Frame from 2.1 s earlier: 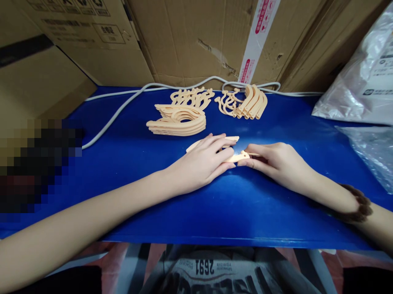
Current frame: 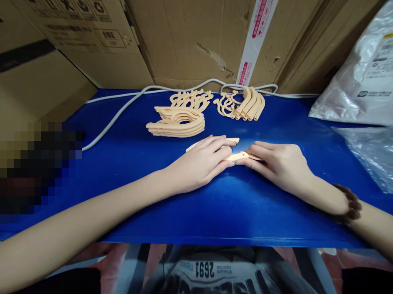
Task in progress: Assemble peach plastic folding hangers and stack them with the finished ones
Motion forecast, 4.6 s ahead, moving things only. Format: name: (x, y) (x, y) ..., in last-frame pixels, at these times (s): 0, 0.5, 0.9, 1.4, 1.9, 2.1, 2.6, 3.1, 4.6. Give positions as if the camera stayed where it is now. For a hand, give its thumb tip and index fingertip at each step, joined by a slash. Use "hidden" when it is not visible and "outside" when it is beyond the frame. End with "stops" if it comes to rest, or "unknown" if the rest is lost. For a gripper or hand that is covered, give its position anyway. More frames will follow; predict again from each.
right hand: (242, 159)/(250, 161) (242, 159)/(255, 165) (240, 160)/(255, 167) (241, 158)/(256, 166) (242, 159)/(259, 166) (242, 159)/(260, 166) (240, 160)/(257, 166) stops

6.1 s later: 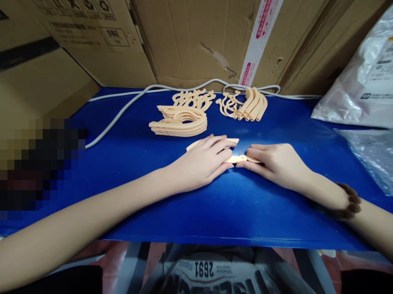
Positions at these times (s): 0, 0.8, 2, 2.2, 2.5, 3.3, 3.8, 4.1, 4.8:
peach plastic folding hanger: (233, 157) (232, 157) (233, 159) (234, 167) (235, 172) (235, 178) (231, 166) stops
left hand: (232, 165)/(229, 161) (231, 165)/(231, 157) (232, 164)/(236, 158) (235, 173)/(235, 160) (238, 181)/(236, 161) (227, 166)/(238, 160) (228, 162)/(239, 156) stops
right hand: (240, 160)/(254, 167) (240, 161)/(254, 166) (241, 165)/(253, 166) (241, 173)/(255, 172) (243, 181)/(258, 180) (241, 214)/(259, 195) (243, 182)/(250, 168) (242, 172)/(246, 162) (237, 193)/(236, 177)

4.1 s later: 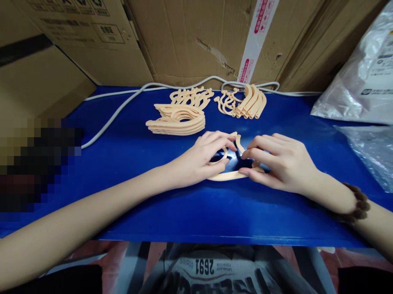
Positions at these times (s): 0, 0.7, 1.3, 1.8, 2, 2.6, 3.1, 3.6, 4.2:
peach plastic folding hanger: (227, 162) (227, 164) (229, 162) (227, 160) (227, 159) (229, 158) (232, 159) stops
left hand: (226, 160)/(237, 153) (228, 161)/(236, 153) (230, 163)/(234, 155) (217, 152)/(234, 148) (213, 151)/(233, 146) (217, 152)/(236, 148) (220, 155)/(235, 148) stops
right hand: (241, 170)/(245, 160) (236, 191)/(235, 175) (239, 179)/(231, 177) (246, 166)/(241, 169) (247, 163)/(242, 166) (247, 157)/(241, 158) (246, 157)/(240, 156) (245, 157)/(239, 156) (247, 153)/(242, 153)

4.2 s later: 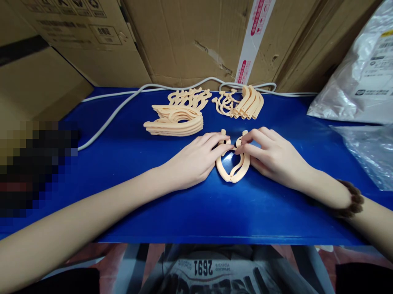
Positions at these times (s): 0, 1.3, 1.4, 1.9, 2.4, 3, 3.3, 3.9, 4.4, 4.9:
left hand: (217, 156)/(232, 147) (218, 158)/(233, 150) (218, 158)/(233, 150) (218, 159)/(233, 149) (217, 159)/(234, 149) (221, 161)/(233, 148) (228, 168)/(234, 146) (230, 171)/(231, 145) (232, 172)/(235, 138) (232, 171)/(235, 141)
right hand: (245, 153)/(240, 153) (244, 154)/(235, 151) (244, 155)/(235, 151) (244, 155)/(235, 151) (243, 154)/(235, 152) (245, 148)/(242, 143) (239, 161)/(234, 149) (235, 175)/(229, 149) (241, 150)/(244, 143) (241, 150)/(256, 155)

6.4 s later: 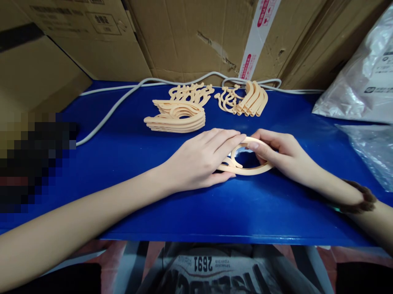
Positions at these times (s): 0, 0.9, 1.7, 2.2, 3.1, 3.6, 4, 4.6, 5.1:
peach plastic folding hanger: (238, 157) (234, 164) (235, 163) (235, 163) (235, 165) (235, 164) (235, 162) (236, 150) (237, 150)
left hand: (233, 168)/(245, 139) (229, 175)/(244, 147) (228, 173)/(243, 147) (228, 174)/(243, 147) (229, 178)/(242, 147) (229, 177)/(242, 147) (228, 174)/(243, 144) (234, 169)/(243, 128) (235, 174)/(247, 127)
right hand: (247, 145)/(256, 154) (240, 157)/(250, 159) (240, 158)/(249, 159) (239, 157)/(250, 158) (240, 157)/(249, 158) (239, 157)/(248, 158) (241, 156)/(240, 148) (251, 139)/(259, 151) (250, 140)/(257, 150)

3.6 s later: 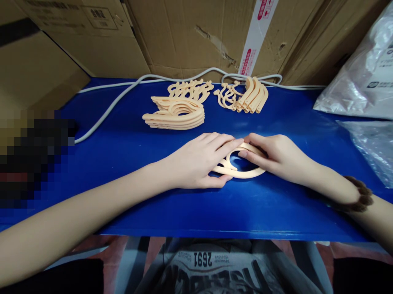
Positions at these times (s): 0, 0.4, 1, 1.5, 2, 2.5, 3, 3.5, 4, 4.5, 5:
peach plastic folding hanger: (235, 161) (234, 159) (235, 146) (236, 146) (236, 147) (235, 147) (235, 148) (235, 149) (204, 94) (171, 92) (173, 100)
left hand: (228, 174)/(241, 144) (227, 171)/(242, 141) (233, 166)/(242, 124) (234, 171)/(246, 123) (233, 170)/(246, 123) (233, 174)/(243, 124) (234, 171)/(242, 125) (232, 168)/(245, 125) (208, 130)/(210, 59) (173, 110)/(175, 74) (172, 118)/(177, 88)
right hand: (239, 154)/(248, 155) (241, 152)/(240, 144) (250, 135)/(259, 148) (250, 136)/(257, 147) (249, 136)/(254, 147) (250, 136)/(252, 147) (248, 138)/(256, 149) (248, 141)/(256, 148) (258, 132)/(250, 135) (240, 163)/(232, 143) (239, 163)/(232, 143)

